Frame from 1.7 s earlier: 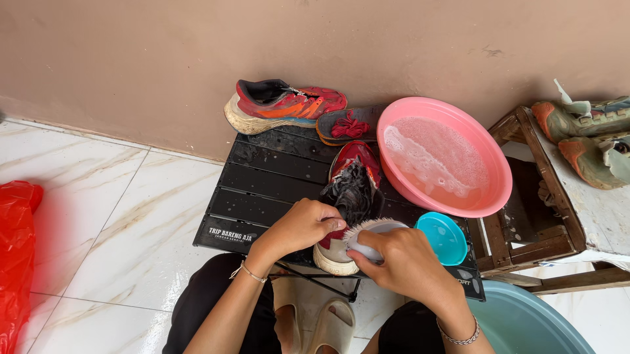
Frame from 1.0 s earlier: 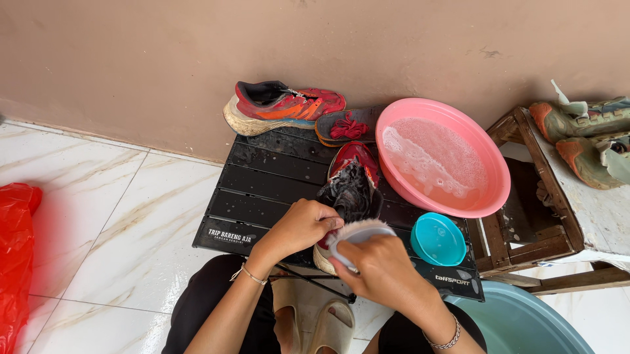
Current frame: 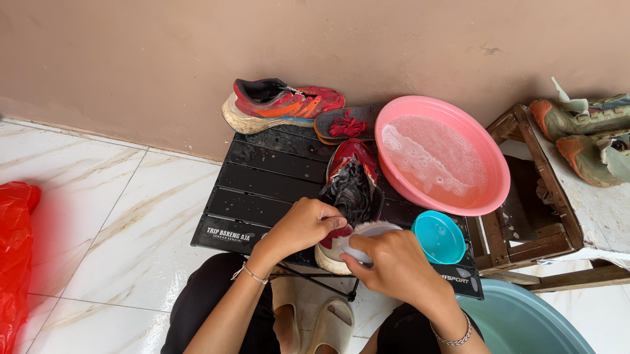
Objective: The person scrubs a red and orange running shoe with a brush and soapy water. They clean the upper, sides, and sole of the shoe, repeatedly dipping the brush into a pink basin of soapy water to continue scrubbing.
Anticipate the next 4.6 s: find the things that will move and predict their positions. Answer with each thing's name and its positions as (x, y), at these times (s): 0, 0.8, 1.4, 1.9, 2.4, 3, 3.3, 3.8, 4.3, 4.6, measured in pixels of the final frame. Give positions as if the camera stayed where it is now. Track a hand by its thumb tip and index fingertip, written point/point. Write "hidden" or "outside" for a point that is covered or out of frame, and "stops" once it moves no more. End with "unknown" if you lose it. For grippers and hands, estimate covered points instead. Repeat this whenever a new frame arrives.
pale blue scrub brush: (370, 240) (364, 247) (361, 249) (354, 247) (376, 241) (361, 245) (355, 244) (363, 234) (356, 250) (379, 224)
left hand: (342, 222)/(331, 237) (338, 211)/(328, 230) (333, 239)/(335, 229) (345, 219)/(336, 217) (354, 211)/(333, 220) (340, 218)/(341, 228) (337, 217)/(336, 232) (343, 217)/(326, 239) (337, 215)/(323, 236) (321, 199)/(320, 209)
right hand: (347, 256)/(362, 254) (337, 266)/(354, 264) (338, 265)/(354, 261) (323, 272)/(337, 271) (350, 248)/(363, 248) (342, 260)/(359, 262) (331, 266)/(345, 263) (335, 240)/(354, 247) (330, 272)/(344, 268) (361, 234)/(373, 240)

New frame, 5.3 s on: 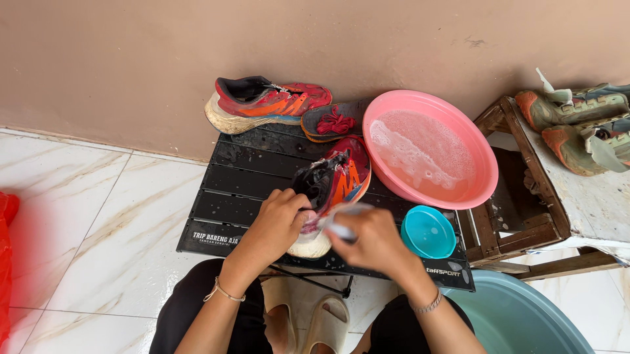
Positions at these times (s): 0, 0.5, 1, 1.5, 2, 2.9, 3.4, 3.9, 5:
red and orange running shoe: (331, 191) (329, 189) (327, 185) (324, 186) (328, 183) (324, 184) (315, 191) (309, 191) (310, 196)
pale blue scrub brush: (345, 221) (350, 202) (316, 227) (335, 202) (353, 197) (318, 228) (363, 184) (408, 164) (327, 202)
left hand: (307, 213)/(308, 214) (307, 208)/(307, 213) (295, 204)/(301, 210) (295, 202)/(298, 210) (320, 209)/(314, 204) (311, 206)/(304, 211) (316, 213)/(312, 214) (303, 192)/(298, 197) (301, 201)/(303, 205)
right hand: (325, 232)/(338, 237) (336, 219)/(345, 229) (300, 257)/(321, 264) (324, 221)/(336, 228) (344, 213)/(355, 222) (305, 256)/(317, 261) (342, 189)/(348, 188) (398, 164)/(407, 164) (318, 207)/(327, 207)

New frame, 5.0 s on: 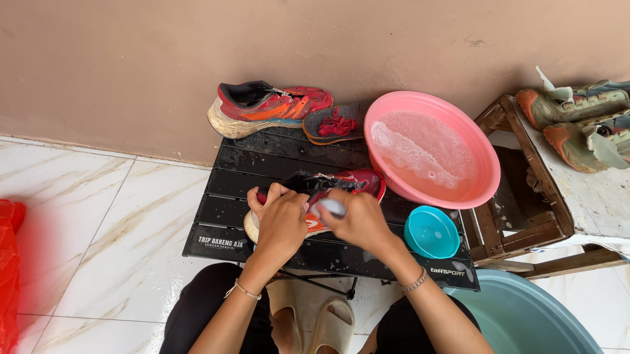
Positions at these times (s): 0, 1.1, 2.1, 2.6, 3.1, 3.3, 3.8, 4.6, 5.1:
pale blue scrub brush: (330, 206) (335, 201) (330, 207) (333, 201) (329, 219) (347, 204) (347, 202) (352, 192) (324, 223)
left hand: (304, 205)/(307, 209) (303, 207)/(306, 205) (302, 206)/(304, 205) (301, 207)/(306, 205) (305, 207)/(303, 207) (308, 218)/(300, 213) (302, 190)/(293, 191) stops
right hand: (321, 211)/(330, 210) (328, 209)/(336, 207) (322, 216)/(325, 214) (327, 208)/(332, 208) (322, 229)/(320, 227) (342, 213)/(344, 206) (338, 222)/(342, 224) (337, 210)/(350, 216) (313, 254)/(324, 257)

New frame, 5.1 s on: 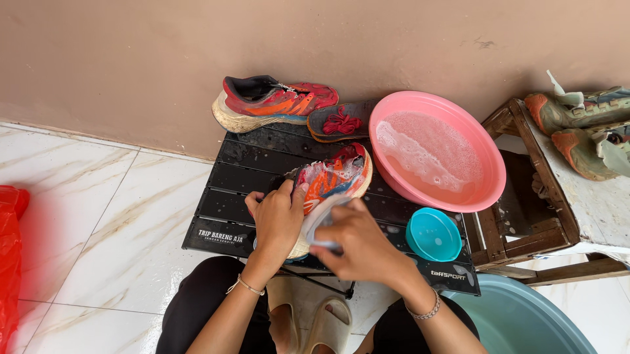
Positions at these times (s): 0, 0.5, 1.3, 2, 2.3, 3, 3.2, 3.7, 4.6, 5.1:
red and orange running shoe: (314, 197) (315, 197) (313, 197) (324, 195) (325, 195) (330, 193) (333, 192) (328, 183) (317, 192) (289, 190)
pale blue scrub brush: (326, 220) (338, 221) (420, 174) (332, 239) (335, 249) (346, 248) (340, 255) (352, 201) (385, 183) (369, 214)
left hand: (303, 187)/(295, 185) (306, 186)/(297, 187) (297, 211)/(287, 194) (315, 191)/(293, 208) (320, 190)/(300, 211) (329, 191)/(308, 214) (334, 194)/(314, 213) (326, 180)/(306, 198) (336, 243)/(324, 167) (322, 245)/(326, 173)
right hand: (313, 251)/(324, 254) (327, 244)/(333, 245) (408, 173)/(418, 175) (306, 256)/(318, 258) (307, 268)/(328, 269) (331, 257)/(350, 261) (320, 276)/(342, 274) (333, 262)/(339, 202) (393, 199)/(384, 183) (347, 212)/(376, 225)

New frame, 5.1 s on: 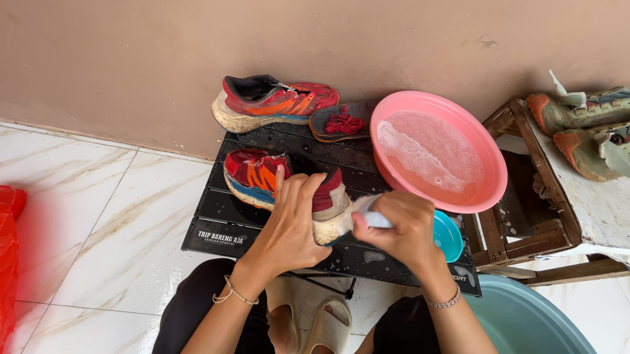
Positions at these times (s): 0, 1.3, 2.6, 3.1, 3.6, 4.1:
right hand: (348, 211)/(377, 225) (349, 204)/(381, 222) (348, 207)/(380, 227) (344, 222)/(375, 237) (337, 220)/(372, 238) (349, 206)/(379, 228)

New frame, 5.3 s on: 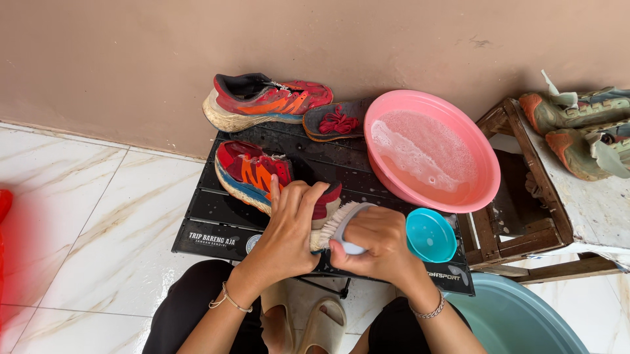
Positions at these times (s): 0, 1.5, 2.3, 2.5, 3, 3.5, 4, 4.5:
red and orange running shoe: (281, 188) (284, 192) (306, 189) (310, 188) (308, 184) (308, 188) stops
pale blue scrub brush: (348, 227) (362, 216) (357, 212) (357, 232) (350, 227) (352, 235) (362, 208) (369, 191)
left hand: (311, 251)/(328, 182) (314, 248)/(325, 183) (309, 243)/(313, 166) (322, 241)/(321, 173) (305, 242)/(315, 163) (302, 242)/(306, 161) (301, 242)/(305, 160) (325, 268)/(328, 207)
right hand: (324, 236)/(360, 253) (346, 209)/(375, 228) (343, 232)/(359, 239) (340, 243)/(367, 251) (327, 241)/(350, 252) (338, 238)/(359, 246) (350, 215)/(359, 217) (361, 195)/(370, 196)

